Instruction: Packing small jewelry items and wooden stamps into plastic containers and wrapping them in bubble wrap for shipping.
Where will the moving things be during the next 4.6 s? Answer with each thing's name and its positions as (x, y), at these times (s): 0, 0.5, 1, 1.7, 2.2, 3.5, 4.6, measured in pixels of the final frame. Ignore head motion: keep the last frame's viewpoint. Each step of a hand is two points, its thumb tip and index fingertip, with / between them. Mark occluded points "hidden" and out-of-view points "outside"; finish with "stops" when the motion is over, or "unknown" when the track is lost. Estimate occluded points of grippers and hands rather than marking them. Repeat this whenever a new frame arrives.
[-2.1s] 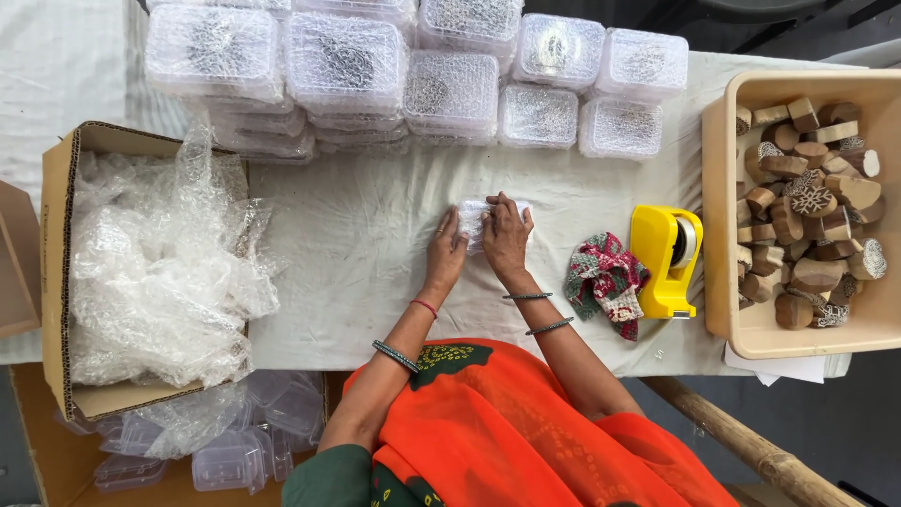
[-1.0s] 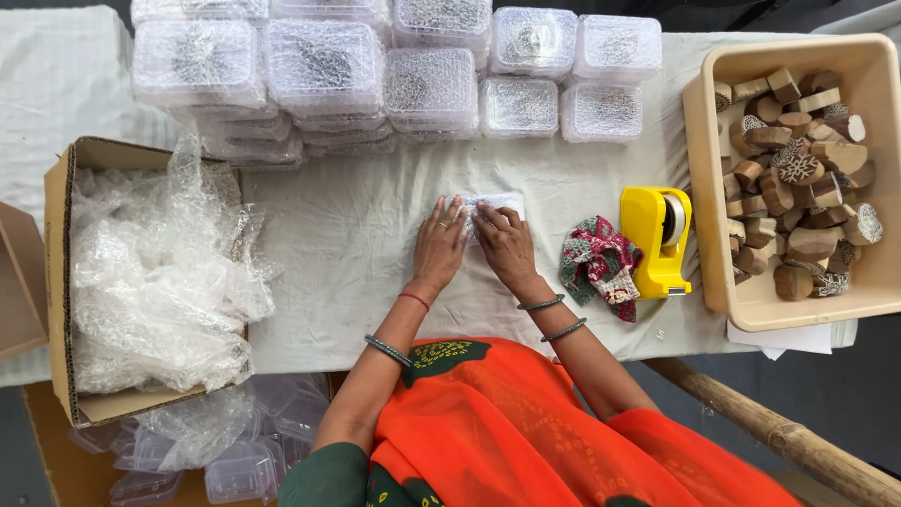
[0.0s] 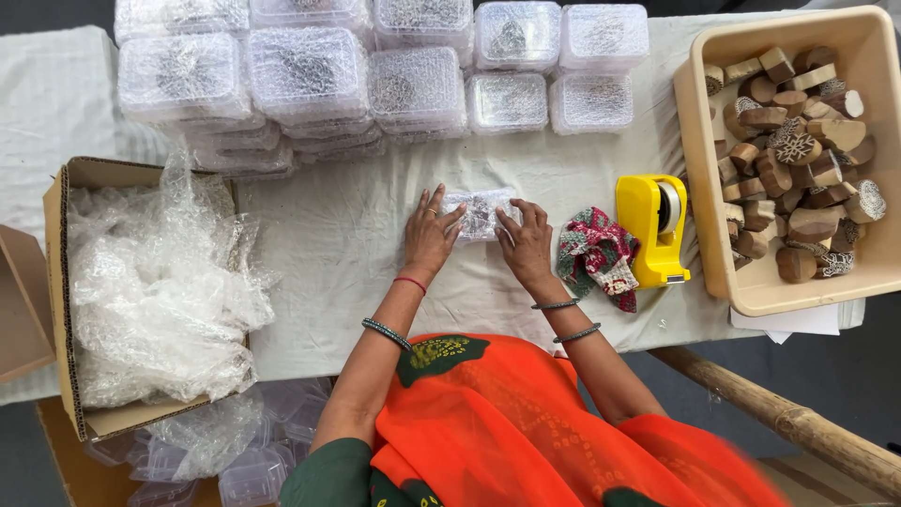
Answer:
right hand: (497, 233)/(496, 210) (686, 256)/(686, 254) (672, 262)/(674, 261) (678, 285)/(678, 290) (673, 287)/(674, 292) (461, 217)/(480, 212) (681, 262)/(679, 260)

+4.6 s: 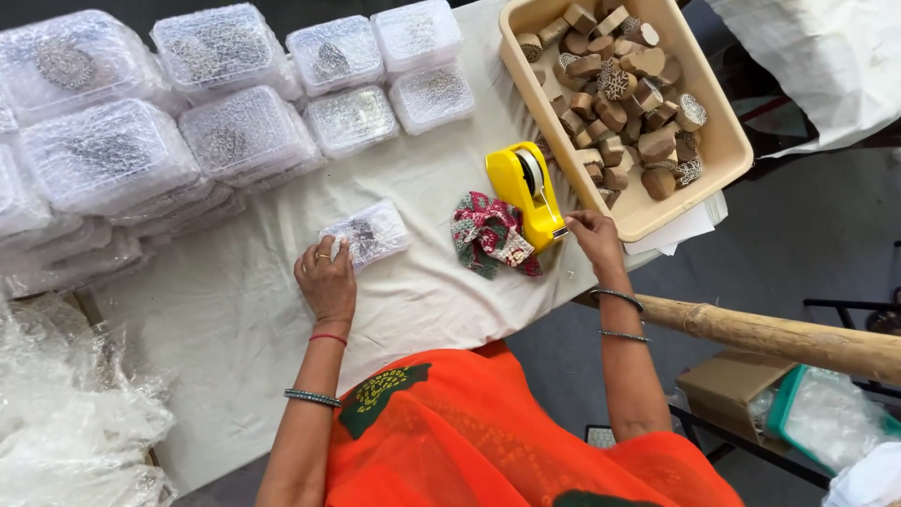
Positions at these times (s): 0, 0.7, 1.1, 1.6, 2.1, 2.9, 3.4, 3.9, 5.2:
left hand: (351, 257)/(344, 240) (354, 261)/(346, 237) (354, 262)/(339, 235) (357, 259)/(333, 234) (354, 262)/(331, 235) (354, 265)/(333, 234) (352, 266)/(344, 239) (315, 235)/(328, 236) (346, 242)/(309, 216)
right hand: (567, 219)/(566, 217) (572, 227)/(573, 231) (568, 246)/(569, 250) (585, 253)/(593, 260) (374, 242)/(384, 241) (346, 233)/(355, 225) (363, 230)/(366, 207) (390, 212)/(397, 199) (381, 242)/(393, 198)

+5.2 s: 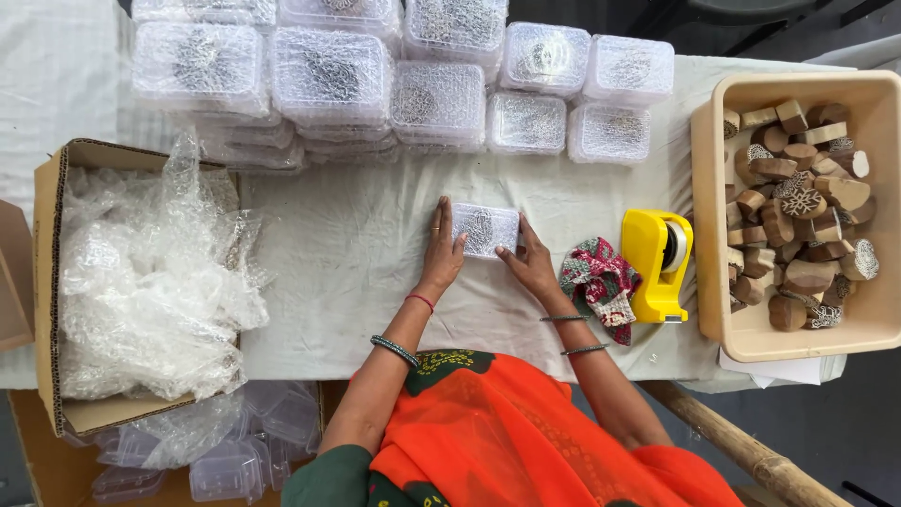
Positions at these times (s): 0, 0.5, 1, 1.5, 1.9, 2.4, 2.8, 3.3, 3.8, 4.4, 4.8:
small bubble-wrapped plastic container: (483, 230) (480, 251) (486, 256) (528, 117) (518, 81) (524, 102) (528, 103) (541, 106) stops
red and green patterned cloth: (600, 284) (600, 284) (600, 284) (600, 284) (600, 284) (600, 284) (600, 284) (600, 284) (618, 271) (619, 271) (622, 279)
left hand: (464, 234)/(445, 198) (458, 239)/(447, 221) (457, 241)/(449, 224) (425, 261)/(424, 249) (400, 315)/(402, 306) (394, 289)/(398, 283) (399, 278)/(405, 272) (418, 248)/(425, 244) (417, 236)/(424, 235) (418, 240)/(420, 233) (413, 246)/(411, 236)
right hand: (496, 248)/(522, 212) (507, 258)/(518, 227) (514, 251)/(506, 246) (561, 126)/(558, 121) (546, 83)/(546, 89) (552, 104)/(565, 104) (501, 138)/(493, 93) (520, 162)/(520, 132) (569, 305)/(578, 310) (596, 280)/(595, 265) (765, 202)/(798, 202)

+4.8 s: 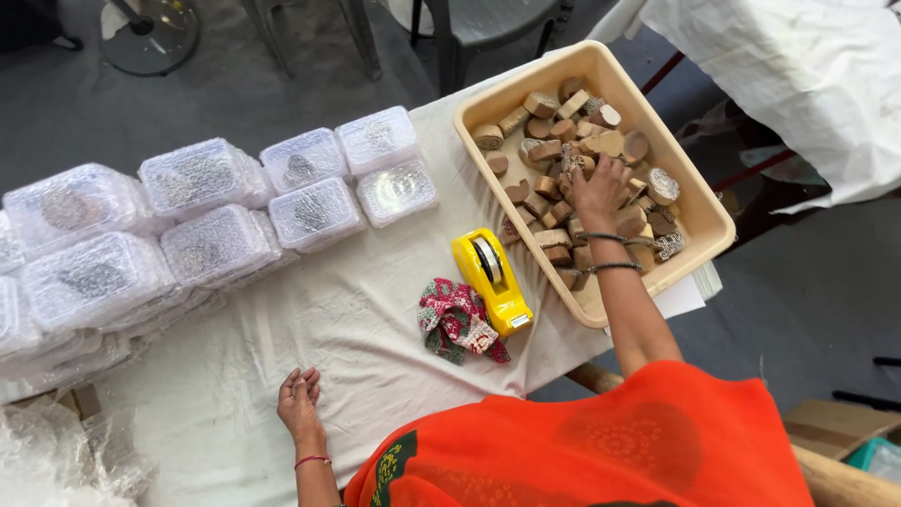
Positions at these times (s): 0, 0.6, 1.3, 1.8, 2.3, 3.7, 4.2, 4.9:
red and green patterned cloth: (459, 320) (459, 320) (407, 346) (338, 383) (374, 375) (394, 372) (395, 372) (407, 374)
round snowflake wooden stamp: (579, 166) (407, 343) (359, 374) (326, 377) hidden (331, 395) (341, 387) (322, 395)
left hand: (300, 378)/(298, 368) (379, 334)/(408, 314) (341, 341)/(375, 341) (313, 343)/(340, 341) (329, 350)/(357, 341) (345, 371)/(344, 350) (367, 368)/(353, 342) (347, 377)/(307, 349)
right hand: (573, 173)/(599, 159) (425, 333)/(422, 327) (422, 341)/(403, 328) (357, 392)/(341, 376) (373, 360)/(361, 336) (390, 344)/(377, 335) (393, 359)/(377, 336) (413, 363)/(386, 353)

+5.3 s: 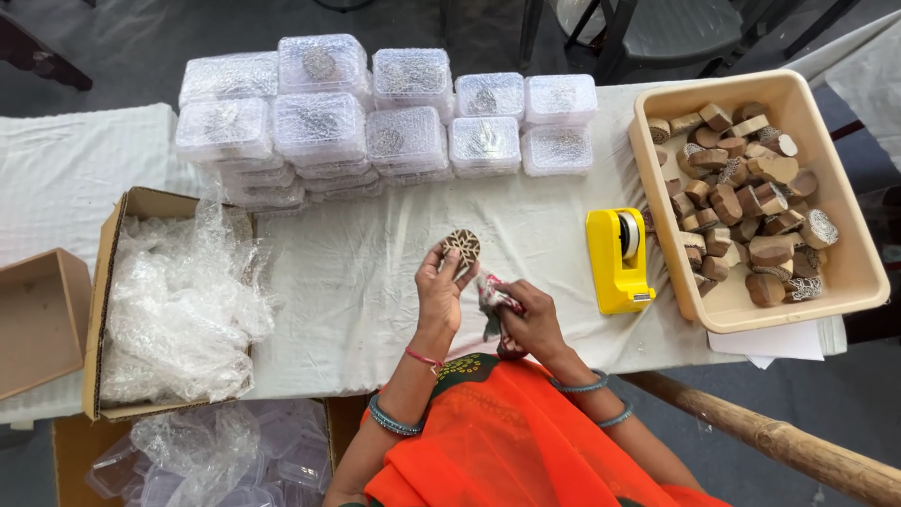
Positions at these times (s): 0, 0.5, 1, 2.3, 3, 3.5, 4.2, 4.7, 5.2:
red and green patterned cloth: (498, 310) (490, 262) (515, 282) (540, 296) (535, 313) (549, 332) (512, 317) (484, 307) (491, 286)
round snowflake wooden stamp: (460, 249) (464, 265) (498, 262) (508, 269) (516, 276) (531, 259) (542, 254) stops
left hand: (458, 252)/(456, 239) (467, 264)/(462, 253) (495, 268)/(492, 254) (511, 273)/(497, 261) (516, 279)/(509, 257) (530, 261)/(528, 247) (513, 284)/(517, 276) (480, 276)/(472, 271) (537, 244)/(547, 237)
right hand: (506, 305)/(499, 283) (496, 283)/(491, 259) (500, 279)/(515, 244) (523, 292)/(534, 277) (515, 298)/(519, 294) (537, 339)/(555, 338) (615, 240)/(613, 240) (667, 201)/(659, 192) (582, 238)/(562, 231)

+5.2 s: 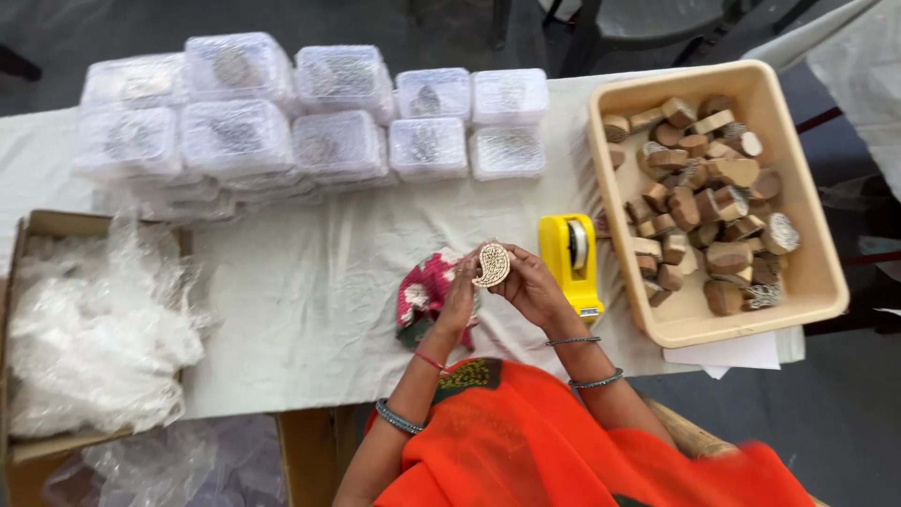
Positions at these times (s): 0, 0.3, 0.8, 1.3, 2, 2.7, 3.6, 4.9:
red and green patterned cloth: (428, 299) (428, 299) (428, 299) (428, 299) (427, 309) (386, 304) (407, 299) (406, 308)
paisley wooden stamp: (491, 265) (516, 269) (643, 230) hidden hidden hidden hidden hidden
oblong carved wooden stamp: hidden hidden hidden hidden (381, 295) (379, 320) (368, 288) (381, 278)
left hand: (467, 261)/(481, 247) (418, 296)/(431, 285) (422, 303)/(430, 298) (425, 306)/(429, 300) (359, 285)/(391, 280) (366, 283)/(389, 282) (357, 267)/(376, 268) (355, 271)/(358, 254)
right hand: (511, 253)/(491, 246) (532, 253)/(509, 250) (650, 227)/(648, 221) (661, 205)/(669, 209) (425, 295)/(438, 294) (389, 305)/(381, 285) (406, 285)/(406, 270) (393, 308)/(410, 273)

